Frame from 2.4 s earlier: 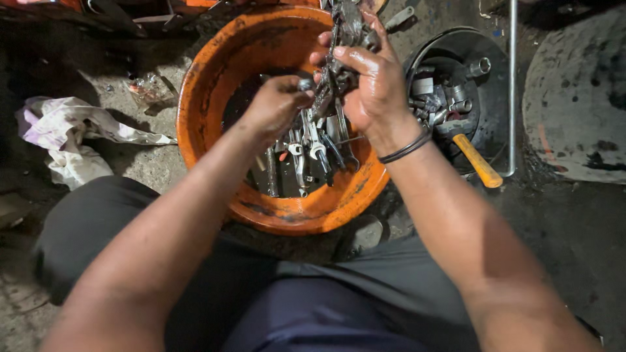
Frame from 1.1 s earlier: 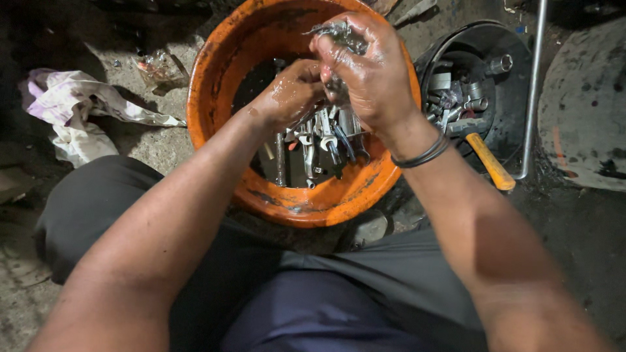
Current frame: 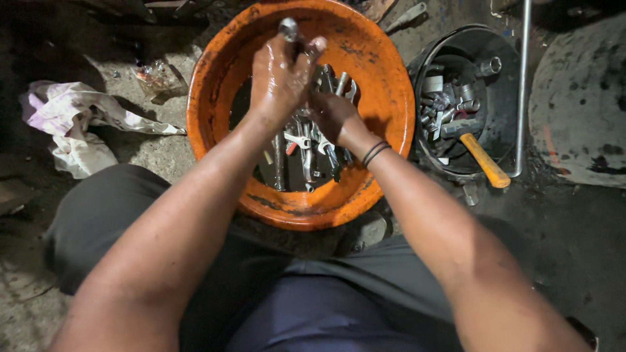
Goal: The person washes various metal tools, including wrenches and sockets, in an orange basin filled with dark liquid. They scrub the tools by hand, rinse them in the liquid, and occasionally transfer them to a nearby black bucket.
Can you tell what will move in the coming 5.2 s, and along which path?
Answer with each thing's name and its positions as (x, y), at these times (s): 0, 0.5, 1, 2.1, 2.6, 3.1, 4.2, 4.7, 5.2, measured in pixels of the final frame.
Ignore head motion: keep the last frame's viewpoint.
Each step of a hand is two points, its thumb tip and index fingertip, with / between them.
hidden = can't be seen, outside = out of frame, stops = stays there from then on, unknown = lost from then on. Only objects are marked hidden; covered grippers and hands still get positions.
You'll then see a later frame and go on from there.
dirty grey scrubbing rag: hidden (332, 115) (332, 115) (332, 115) (332, 115) (320, 148) (333, 109) (319, 91) (317, 85)
steel socket extension bar: (290, 29) (375, 3) hidden hidden hidden hidden hidden hidden hidden
bunch of wrenches and metal tools: (311, 142) (311, 142) (311, 142) (315, 127) (308, 128) (308, 116) (310, 134) stops
small combination wrench: hidden hidden hidden hidden hidden hidden (279, 92) (289, 92) (307, 104)
left hand: (320, 45)/(300, 49) (296, 141)/(290, 97) (296, 141)/(288, 96) (262, 137)/(269, 98) (280, 142)/(259, 125) (289, 133)/(280, 134) (288, 103)/(290, 91) (294, 103)/(292, 84) (313, 116)/(318, 97)
right hand: (308, 113)/(309, 107) (368, 21)/(367, 33) outside (325, 124)/(351, 111) (315, 125)/(328, 121) (308, 116)/(312, 99) (349, 115)/(348, 99) (323, 83)/(322, 77) (331, 81)/(330, 82)

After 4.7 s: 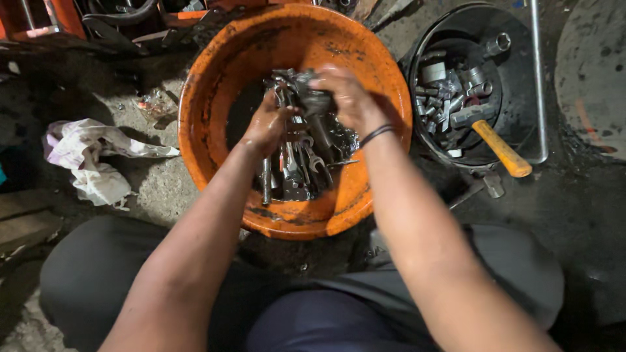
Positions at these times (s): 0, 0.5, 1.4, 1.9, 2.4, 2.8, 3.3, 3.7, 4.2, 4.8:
dirty grey scrubbing rag: (313, 93) (313, 86) (320, 93) (308, 77) (332, 119) (339, 108) (314, 93) (367, 81) (330, 106) (319, 92)
small combination wrench: (285, 98) (305, 108) (278, 90) (293, 94) (274, 63) (267, 84) (266, 93) (328, 134) (289, 94) (281, 88)
left hand: (290, 109)/(286, 89) (310, 120)/(314, 99) (281, 95)/(276, 93) (296, 99)/(298, 85) (274, 68)/(279, 65) (252, 69)/(253, 67) (228, 69)/(234, 69) (317, 143)/(318, 137) (289, 112)/(294, 117) (278, 95)/(288, 101)
right hand: (317, 85)/(316, 78) (328, 81)/(326, 81) (323, 101)/(320, 92) (299, 64)/(307, 72) (337, 127)/(342, 111) (357, 98)/(344, 100) (301, 99)/(304, 88) (361, 75)/(361, 84) (333, 125)/(334, 108) (329, 96)/(324, 83)

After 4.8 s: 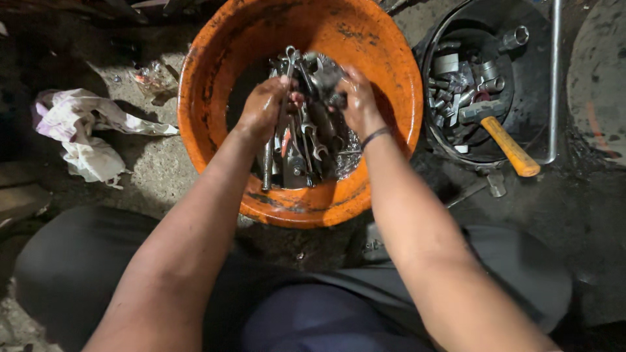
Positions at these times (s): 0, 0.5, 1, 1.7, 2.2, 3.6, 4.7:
dirty grey scrubbing rag: (328, 80) (319, 65) (313, 90) (305, 122) (305, 122) (305, 122) (314, 137)
bunch of wrenches and metal tools: (301, 132) (301, 132) (301, 132) (301, 132) (301, 132) (294, 98) (328, 118)
small combination wrench: (290, 73) (307, 83) (243, 46) hidden hidden hidden hidden
large double open-end wrench: hidden hidden hidden hidden hidden (324, 77) (352, 96)
left hand: (286, 80)/(297, 87) (308, 92)/(308, 100) (249, 46)/(255, 52) (294, 115)/(259, 77) (293, 112)/(260, 76) (280, 107)/(277, 111) (324, 150)/(317, 149)
right hand: (339, 85)/(334, 71) (330, 50)/(321, 52) (312, 109)/(305, 103) outside outside (316, 117)/(316, 109) (323, 148)/(321, 135)

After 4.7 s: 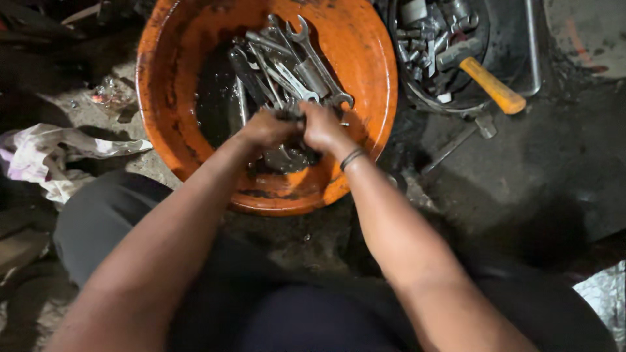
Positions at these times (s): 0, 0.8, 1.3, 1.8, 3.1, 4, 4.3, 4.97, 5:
dirty grey scrubbing rag: (289, 115) (328, 88) (317, 158) (316, 125) hidden hidden hidden hidden hidden
large double open-end wrench: (319, 62) (284, 87) (274, 70) (274, 78) (281, 110) (280, 95) (275, 96) (277, 99) (273, 102)
left hand: (300, 128)/(294, 128) (266, 115)/(269, 114) (257, 92)/(263, 95) (246, 87)/(262, 101) (264, 104)/(279, 106) (252, 104)/(266, 107) (238, 99)/(249, 105) (254, 105)/(259, 110) (251, 99)/(260, 108)
right hand: (301, 125)/(296, 111) (323, 110)/(330, 88) (310, 145)/(313, 136) (325, 129)/(332, 106) (290, 78)/(284, 54) (316, 70)/(298, 55) (319, 87)/(316, 51) (315, 100)/(319, 82) (314, 100)/(318, 84)

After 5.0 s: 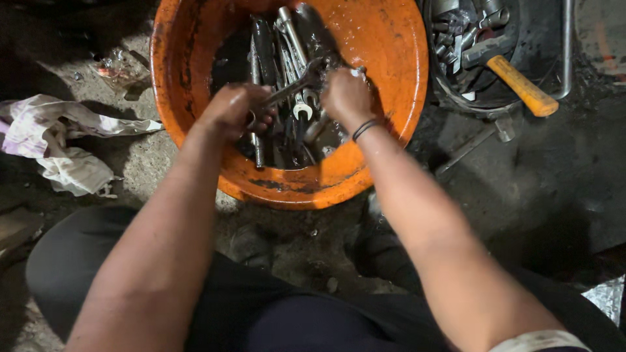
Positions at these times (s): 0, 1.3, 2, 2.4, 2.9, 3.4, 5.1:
dirty grey scrubbing rag: hidden (424, 59) (269, 100) (344, 86) (313, 147) (305, 83) hidden
large double open-end wrench: (287, 92) (288, 93) (269, 87) (291, 90) (303, 80) (283, 71) (284, 29)
left hand: (265, 88)/(273, 98) (250, 99)/(262, 94) (258, 84)/(271, 92) (252, 75)/(275, 82) (259, 47)/(281, 60) (274, 62)/(292, 64) (249, 9)/outside
right hand: (329, 93)/(333, 76) (455, 32)/(453, 30) (288, 88)/(286, 79) (354, 89)/(365, 88) (326, 155)/(329, 136) (278, 78)/(285, 83) (317, 68)/(314, 64)

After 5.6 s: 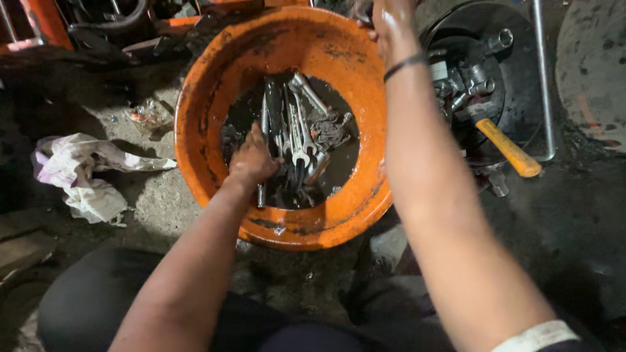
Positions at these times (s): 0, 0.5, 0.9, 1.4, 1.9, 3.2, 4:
dirty grey scrubbing rag: (331, 132) (331, 132) (349, 122) hidden hidden (361, 132) (321, 103)
bunch of wrenches and metal tools: (291, 132) (291, 132) (291, 132) (303, 127) (297, 127) (293, 164) (293, 164)
red-handled pliers: hidden hidden hidden (311, 129) (311, 129) (303, 133) (300, 164)
left hand: (283, 161)/(251, 120) (281, 159)/(250, 123) (290, 150)/(272, 108) (291, 159)/(293, 122) (294, 156)/(285, 120) (301, 132)/(305, 132) (318, 158)/(318, 157)
right hand: outside/(366, 3) outside/(362, 5) (328, 135)/(320, 120) (327, 148)/(331, 150) (307, 135)/(307, 129) (355, 162)/(362, 143) (320, 98)/(319, 101)

